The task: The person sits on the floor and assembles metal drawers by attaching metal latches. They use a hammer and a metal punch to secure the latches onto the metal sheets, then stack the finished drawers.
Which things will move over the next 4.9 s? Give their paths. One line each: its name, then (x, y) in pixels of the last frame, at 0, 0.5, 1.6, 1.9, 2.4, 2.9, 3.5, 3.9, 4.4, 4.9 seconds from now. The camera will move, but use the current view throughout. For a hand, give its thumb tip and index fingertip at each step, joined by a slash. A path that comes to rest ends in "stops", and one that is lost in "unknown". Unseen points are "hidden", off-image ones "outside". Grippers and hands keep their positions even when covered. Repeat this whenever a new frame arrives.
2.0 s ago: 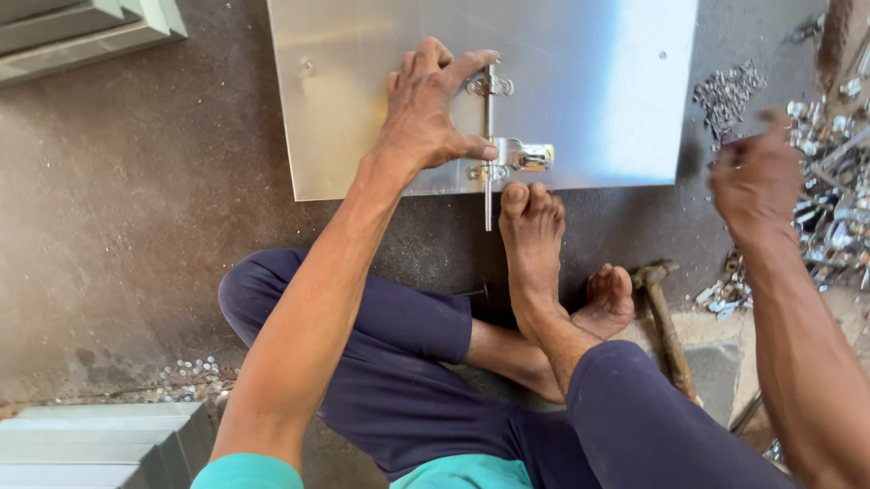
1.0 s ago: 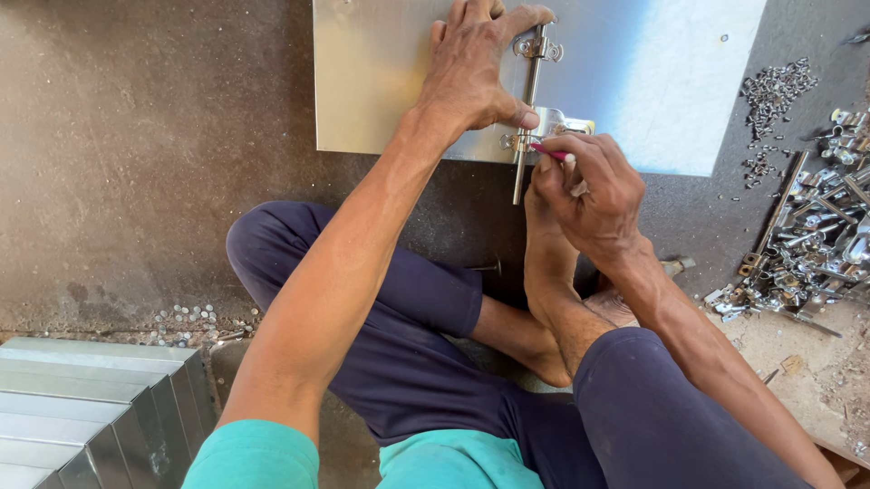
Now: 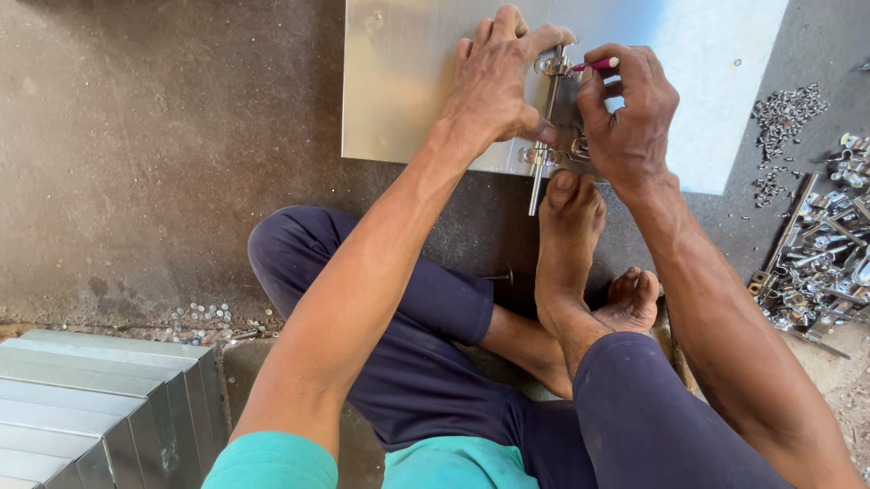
shiny metal drawer panel: (557, 49) (557, 49) (557, 49) (557, 49) (557, 49) (557, 49) (557, 49) (557, 49) (591, 67) (572, 72)
steel sliding bolt latch: (548, 120) (551, 123) (551, 128) (552, 131) (552, 135) (548, 135) (522, 92) (494, 216) (485, 205) (485, 205)
pink marker pen: (595, 65) (603, 69) (631, 172) (595, 158) (621, 172) (623, 154) (653, 186) (797, 170) stops
small steel latch catch: (582, 147) (582, 147) (582, 147) (585, 149) (591, 153) (588, 159) (596, 151) (691, 226) (743, 231) (743, 231)
left hand: (549, 148)/(568, 40) (552, 151)/(571, 42) (559, 141)/(555, 52) (540, 102)/(530, 99) (584, 169)/(591, 145) (576, 169)/(586, 144) (531, 129)/(552, 74) (478, 232)/(499, 208) (439, 107)/(444, 118) (440, 161)/(448, 150)
right hand: (594, 73)/(595, 65) (599, 73)/(598, 65) (639, 155)/(620, 163) (605, 173)/(601, 157) (609, 180)/(616, 164) (606, 158)/(611, 144) (629, 196)/(648, 180) (693, 219)/(709, 219) (800, 157)/(788, 162) (734, 192)/(734, 195)

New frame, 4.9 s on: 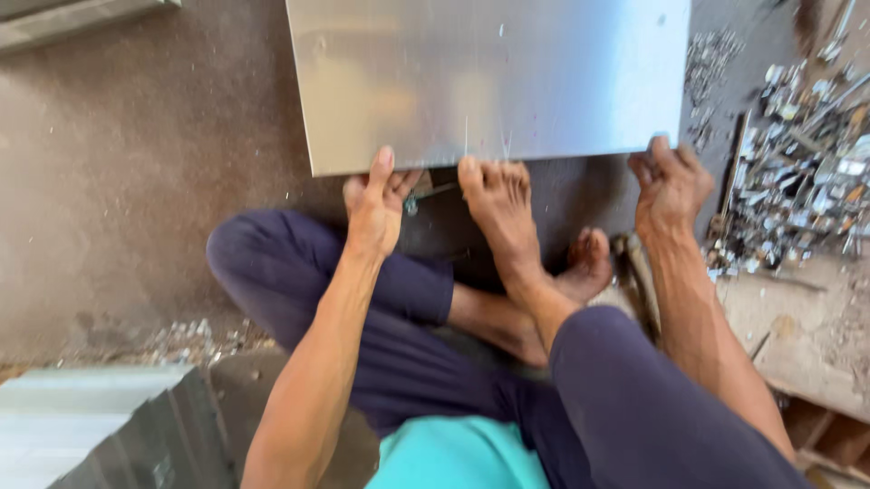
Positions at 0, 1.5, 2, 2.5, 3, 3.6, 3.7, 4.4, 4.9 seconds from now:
shiny metal drawer panel: (489, 52) (503, 72) stops
wooden-handled hammer: (636, 283) (640, 189) (591, 176) (589, 164) (652, 181) (612, 183) (643, 196) (621, 177) (670, 166)
flat-headed metal punch: (459, 255) (495, 127) (483, 106) (507, 111) (538, 119) (527, 99) (544, 98) (566, 104) (573, 105)
left hand: (386, 157)/(392, 145) (485, 132)/(488, 113) (484, 123)/(489, 98) (491, 124)/(501, 105) (522, 129)/(518, 114) (522, 108)/(527, 87) (530, 104)/(534, 94) (544, 113)/(557, 89) (547, 117)/(558, 92)
right hand: (664, 140)/(665, 142) (638, 265)/(634, 229) (624, 254)/(620, 232) (622, 257)/(626, 223) (667, 271)/(662, 255) (637, 260)/(639, 229) (648, 267)/(657, 235) (633, 245)/(629, 238) (680, 260)/(664, 254)

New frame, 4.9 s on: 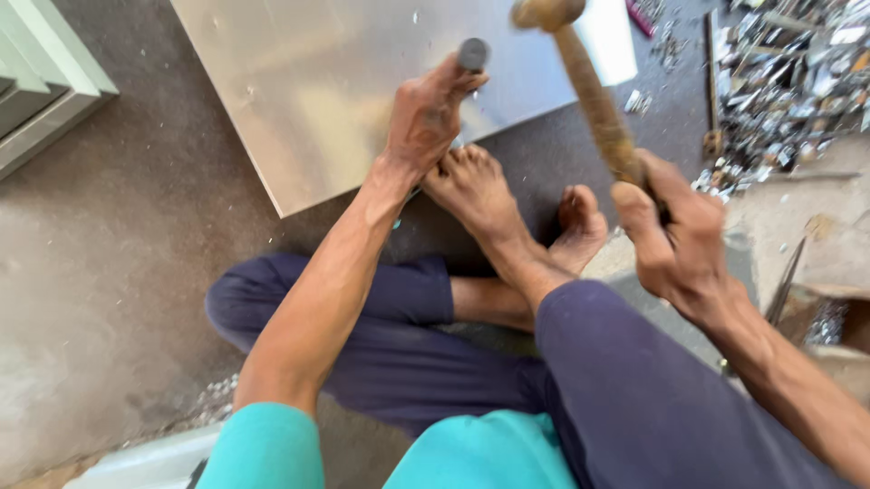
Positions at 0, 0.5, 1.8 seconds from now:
wooden-handled hammer: (593, 95) (600, 126) outside
flat-headed metal punch: (472, 62) (480, 75) (227, 152)
left hand: (474, 79)/(474, 50) (479, 96)/(480, 78) (242, 152)/(236, 139)
right hand: (632, 194)/(622, 190) (629, 224)/(633, 190) (620, 95)/(652, 80)

